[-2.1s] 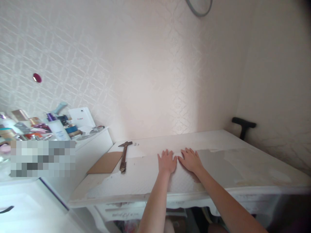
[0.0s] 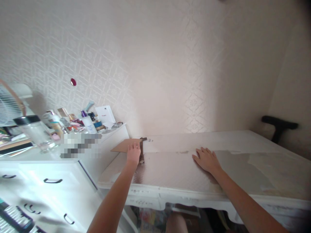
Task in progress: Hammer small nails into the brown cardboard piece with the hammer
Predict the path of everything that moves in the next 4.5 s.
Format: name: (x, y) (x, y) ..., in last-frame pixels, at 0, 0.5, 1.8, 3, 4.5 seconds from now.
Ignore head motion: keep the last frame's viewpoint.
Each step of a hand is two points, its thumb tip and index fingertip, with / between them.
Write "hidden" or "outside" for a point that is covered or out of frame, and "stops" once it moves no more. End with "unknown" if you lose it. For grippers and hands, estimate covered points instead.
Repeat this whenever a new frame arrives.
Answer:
brown cardboard piece: (127, 146) (175, 144) (197, 149) stops
left hand: (136, 151)/(139, 145) (179, 151)/(184, 145) (184, 146)/(184, 148) (153, 137)/(153, 136) (167, 143)/(165, 140)
right hand: (194, 156)/(197, 151) (196, 155)/(197, 150) (200, 144)/(204, 143) (196, 148)/(198, 142) (195, 147)/(197, 144)

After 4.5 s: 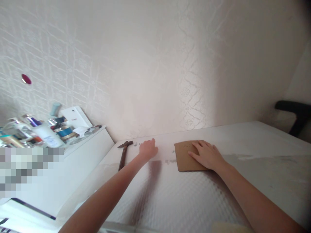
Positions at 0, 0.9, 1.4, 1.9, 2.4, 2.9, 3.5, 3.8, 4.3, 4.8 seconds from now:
wooden-handled hammer: (123, 157) (119, 156) (181, 151) (223, 143) (230, 148) stops
small metal nail: hidden hidden hidden hidden (173, 146) (176, 147) (178, 148) stops
left hand: (155, 148)/(154, 144) (122, 155)/(119, 162) (180, 149)/(185, 167) (180, 144)/(183, 153) (171, 150)/(172, 147) (172, 150)/(174, 149) (176, 147)/(179, 148) (177, 150)/(179, 150) stops
right hand: (190, 151)/(193, 146) (193, 147)/(193, 142) (177, 142)/(175, 152) (215, 141)/(219, 144) (224, 144)/(228, 148) (222, 143)/(224, 144) (184, 154)/(182, 144) (182, 156)/(181, 145) (188, 150)/(187, 141) (191, 148)/(191, 141)

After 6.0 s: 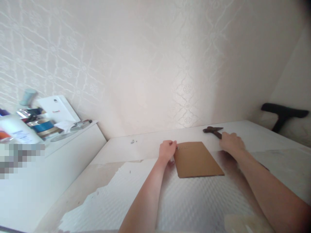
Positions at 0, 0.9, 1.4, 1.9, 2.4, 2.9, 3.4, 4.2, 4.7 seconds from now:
wooden-handled hammer: (231, 144) (208, 139) stops
left hand: (175, 142)/(177, 147) (166, 135)/(174, 141) stops
right hand: (222, 139)/(221, 138) (202, 140)/(190, 134) stops

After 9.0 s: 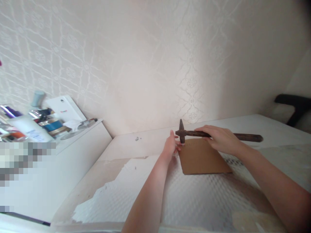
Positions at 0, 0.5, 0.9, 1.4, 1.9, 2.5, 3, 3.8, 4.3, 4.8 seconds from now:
wooden-handled hammer: (215, 135) (216, 136) (215, 136) (215, 136) (215, 135) (214, 136) (216, 136) (221, 132) (231, 136) (231, 140)
right hand: (208, 137)/(195, 132) (208, 137)/(195, 133) (208, 137)/(195, 132) (209, 137)/(195, 132) (209, 137)/(195, 132) (209, 138)/(196, 132) (209, 137)/(196, 133) (211, 132)/(205, 122) (222, 131)/(223, 122) (208, 134)/(206, 127)

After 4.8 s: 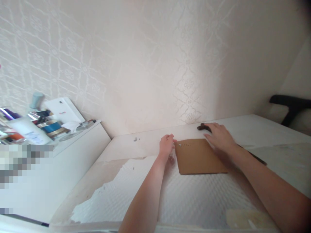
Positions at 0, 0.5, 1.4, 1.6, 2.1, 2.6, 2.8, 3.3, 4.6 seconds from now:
small metal nail: hidden (136, 139) (164, 132) (171, 131) (180, 134) (184, 137) (185, 138) (185, 138) (183, 142)
left hand: (172, 135)/(174, 137) (158, 135)/(160, 134) (152, 131)/(150, 132) (172, 128)/(169, 128) (182, 135)/(179, 134) (186, 137)/(184, 135) (188, 137)/(186, 136) (188, 135)/(186, 134) (182, 144)/(183, 143)
right hand: (205, 135)/(203, 127) (191, 142)/(188, 138) (190, 142)/(187, 138) (190, 142)/(187, 138) (191, 142)/(188, 139) (186, 142)/(186, 144) (188, 141)/(185, 143) (189, 137)/(187, 140) (193, 138)/(189, 139)

